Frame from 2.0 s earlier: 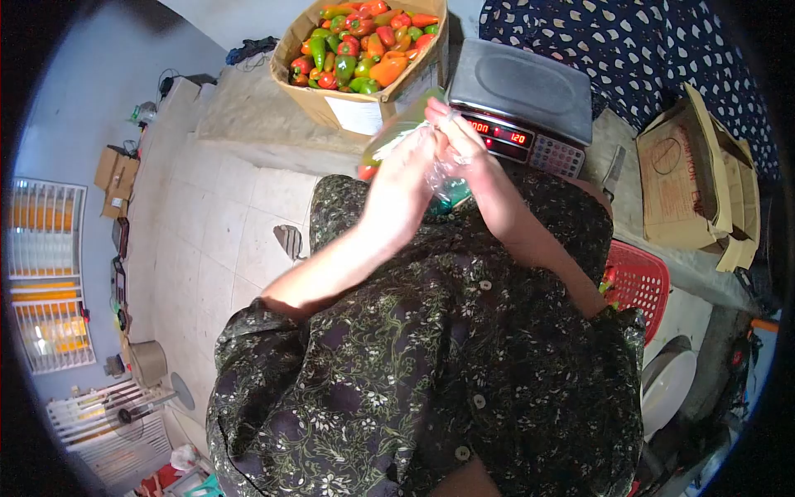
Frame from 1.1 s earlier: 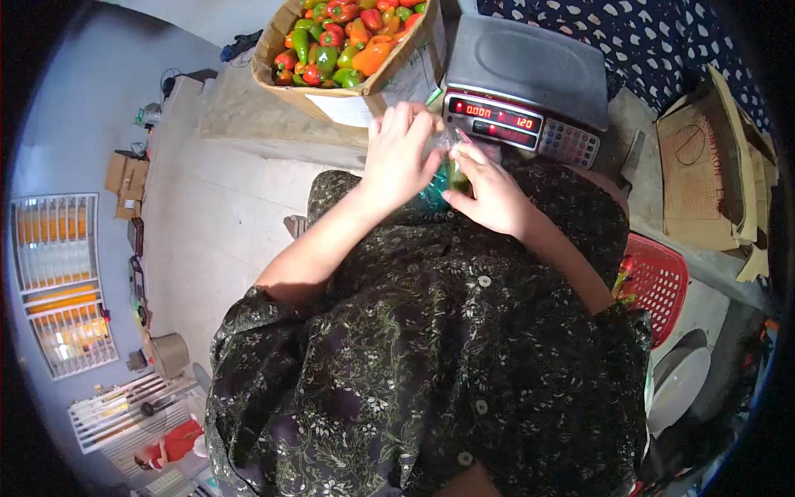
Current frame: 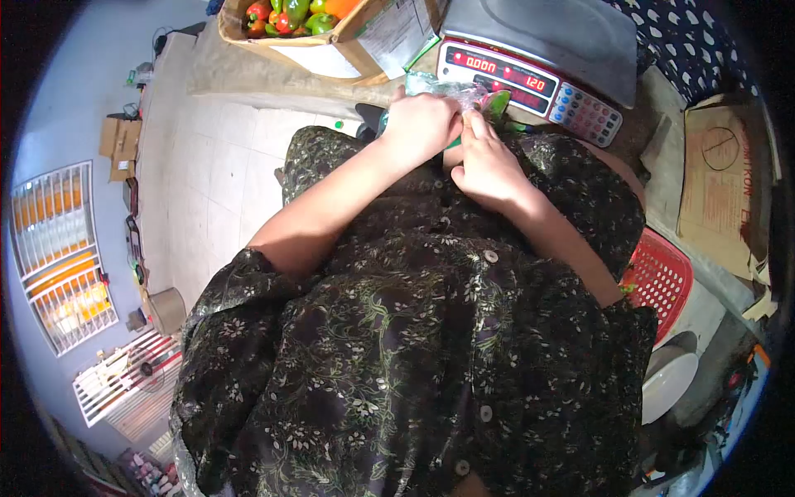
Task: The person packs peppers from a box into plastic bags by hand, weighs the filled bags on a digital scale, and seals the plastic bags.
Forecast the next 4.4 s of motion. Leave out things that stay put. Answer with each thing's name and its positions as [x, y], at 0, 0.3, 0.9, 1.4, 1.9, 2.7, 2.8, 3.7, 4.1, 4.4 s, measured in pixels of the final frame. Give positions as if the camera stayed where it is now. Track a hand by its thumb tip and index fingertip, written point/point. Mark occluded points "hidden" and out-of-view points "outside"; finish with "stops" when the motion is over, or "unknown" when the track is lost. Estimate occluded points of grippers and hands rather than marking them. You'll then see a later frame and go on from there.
small clear bag of peppers: [487, 106] [485, 107] [491, 116] [486, 119] [487, 127] [454, 116] [460, 119] [453, 130] stops
left hand: [456, 121]/[445, 117] [451, 115]/[449, 103] [459, 122]/[457, 113] [443, 137]/[445, 130] [437, 138]/[439, 131] [449, 100]/[450, 91] [453, 109]/[453, 99] [448, 106]/[452, 95] [451, 116]/[450, 110] [446, 117]/[450, 110]
right hand: [460, 163]/[468, 117] [456, 164]/[464, 121] [449, 161]/[460, 139] [456, 168]/[456, 150] [457, 173]/[458, 165] [468, 146]/[465, 104] [462, 149]/[468, 112] [460, 152]/[454, 118] [462, 156]/[453, 126] [462, 146]/[457, 125]

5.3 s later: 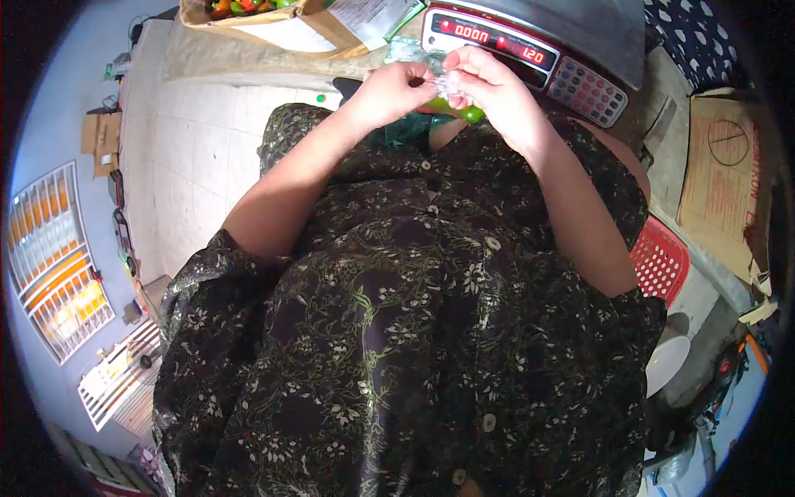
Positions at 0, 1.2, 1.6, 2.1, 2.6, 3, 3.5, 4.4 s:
small clear bag of peppers: [457, 107] [477, 105] [473, 111] [474, 71] [483, 75] [474, 74] outside outside
black-handled knife: [660, 129] [660, 129] [660, 129] [660, 129] [660, 129] [660, 129] [659, 125] outside
left hand: [434, 91]/[431, 86] [465, 89]/[473, 91] [472, 100]/[479, 99] [445, 95]/[448, 94] [465, 121]/[469, 112] [457, 125]/[461, 119] outside outside
right hand: [454, 78]/[443, 72] [480, 78]/[477, 81] [484, 99]/[484, 98] [472, 103]/[475, 113] [487, 134]/[490, 155] [483, 155]/[491, 176] [641, 140]/[658, 130] outside

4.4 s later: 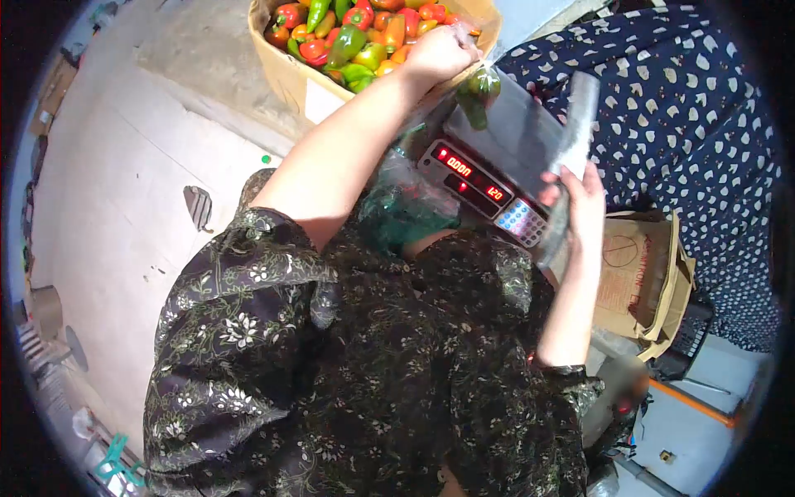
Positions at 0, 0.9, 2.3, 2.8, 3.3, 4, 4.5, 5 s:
small clear bag of peppers: [478, 94] [481, 96] [468, 108] [502, 120] [610, 352] hidden hidden hidden
black-handled knife: [571, 155] [494, 100] [537, 170] stops
left hand: [477, 55]/[469, 56] [486, 57]/[481, 60] [505, 41]/[487, 29] [469, 34]/[466, 24] [480, 45]/[479, 38] [485, 52]/[484, 45] [418, 232]/[423, 218] [419, 220]/[433, 208]
right hand: [562, 170]/[565, 158] [503, 115]/[514, 68] [458, 128]/[496, 100] [505, 132]/[502, 134] [625, 356]/[620, 355] [562, 308]/[546, 298] [547, 330]/[532, 327] [546, 337]/[533, 334]

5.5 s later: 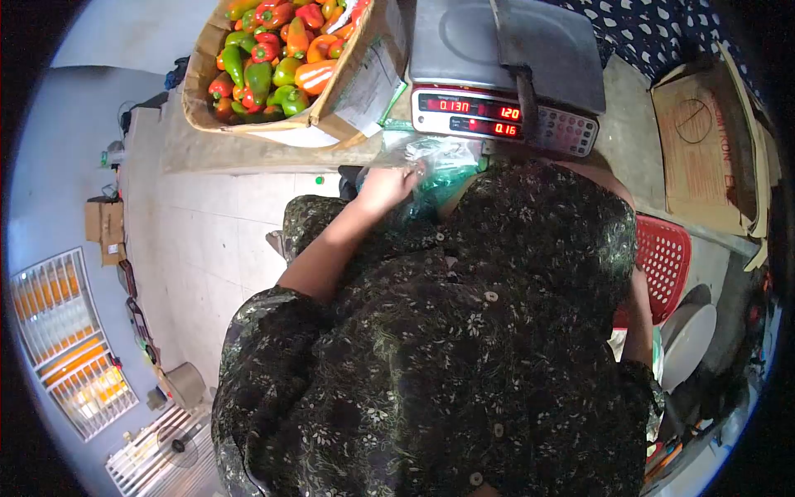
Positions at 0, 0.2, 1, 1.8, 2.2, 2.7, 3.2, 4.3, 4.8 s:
black-handled knife: [515, 65] [515, 65] [515, 65] [515, 65] [515, 65] [563, 64] [642, 148] [646, 161] [646, 161]
empty clear plastic bag: [435, 157] [429, 166] [289, 60] [535, 153] [517, 148] [518, 153] [527, 138] [498, 153] [508, 161]
green plastic pack of bags: [435, 180] [435, 180] [403, 130] [458, 164] [483, 179] stops
left hand: [414, 176]/[414, 165] [408, 190]/[402, 185] [247, 92]/[233, 103] [465, 191]/[479, 151] [425, 174]/[432, 161] [430, 165]/[432, 143] [446, 161]/[446, 141] [433, 143]/[435, 137] [466, 169]/[475, 130]
right hand: [625, 258]/[614, 257] [625, 261]/[614, 258] [624, 259]/[614, 259] [625, 255]/[617, 250] [614, 141]/[619, 131] [587, 105]/[598, 75] [633, 180]/[639, 170] [601, 302]/[601, 300] [600, 308]/[598, 307]

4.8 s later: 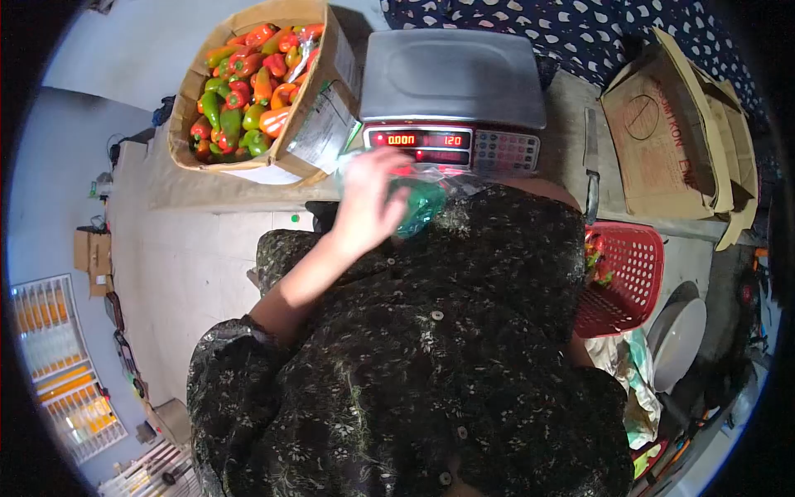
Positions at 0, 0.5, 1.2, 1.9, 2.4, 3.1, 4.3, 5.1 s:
empty clear plastic bag: [435, 181] [481, 177] [457, 148] [438, 191] [418, 174] [411, 192] [420, 204] [407, 194]
left hand: [399, 193]/[401, 158] [492, 182]/[489, 172] [423, 122]/[420, 97] [452, 149]/[438, 153] [369, 142]/[362, 158] [381, 146]/[382, 141] [392, 178]/[386, 183] [377, 157]/[378, 176]
right hand: [571, 318]/[569, 318] [570, 324]/[566, 326] [489, 174]/[505, 116] [449, 134]/[428, 146] [443, 138]/[440, 141] [414, 166]/[411, 176] [421, 160]/[430, 173] [418, 186]/[415, 175]

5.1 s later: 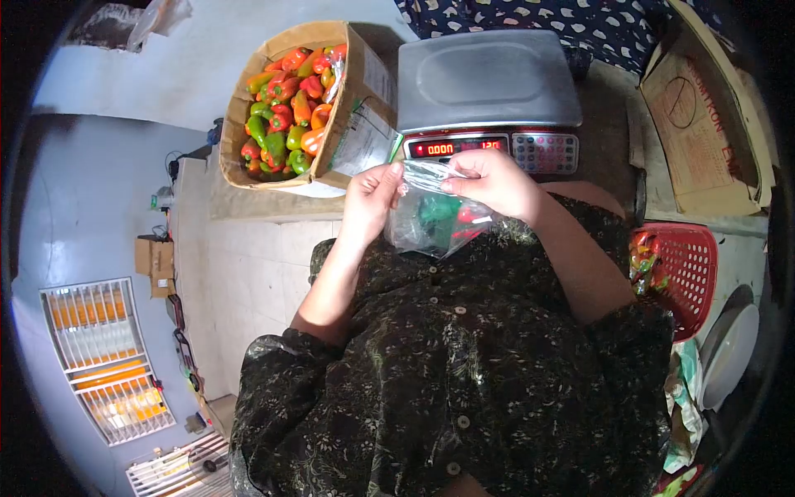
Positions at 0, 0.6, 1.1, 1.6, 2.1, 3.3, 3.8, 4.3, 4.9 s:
empty clear plastic bag: [435, 205] [447, 211] [454, 193] [463, 190] [464, 197] [455, 180] [426, 189] [416, 190] [413, 187]
left hand: [402, 171]/[406, 189] [412, 179]/[409, 185] [412, 175]/[415, 185] [429, 193]/[419, 197] [427, 200]/[408, 212] [422, 192]/[425, 163] [391, 173]/[389, 164] [396, 163]/[391, 161] [389, 166]/[388, 158]
right hand: [444, 196]/[443, 185] [457, 207]/[462, 198] [450, 178]/[455, 169] [451, 162]/[466, 142] [445, 182]/[444, 193] [456, 168]/[460, 176] [445, 174]/[444, 173] [431, 196]/[429, 191] [430, 196]/[433, 188]

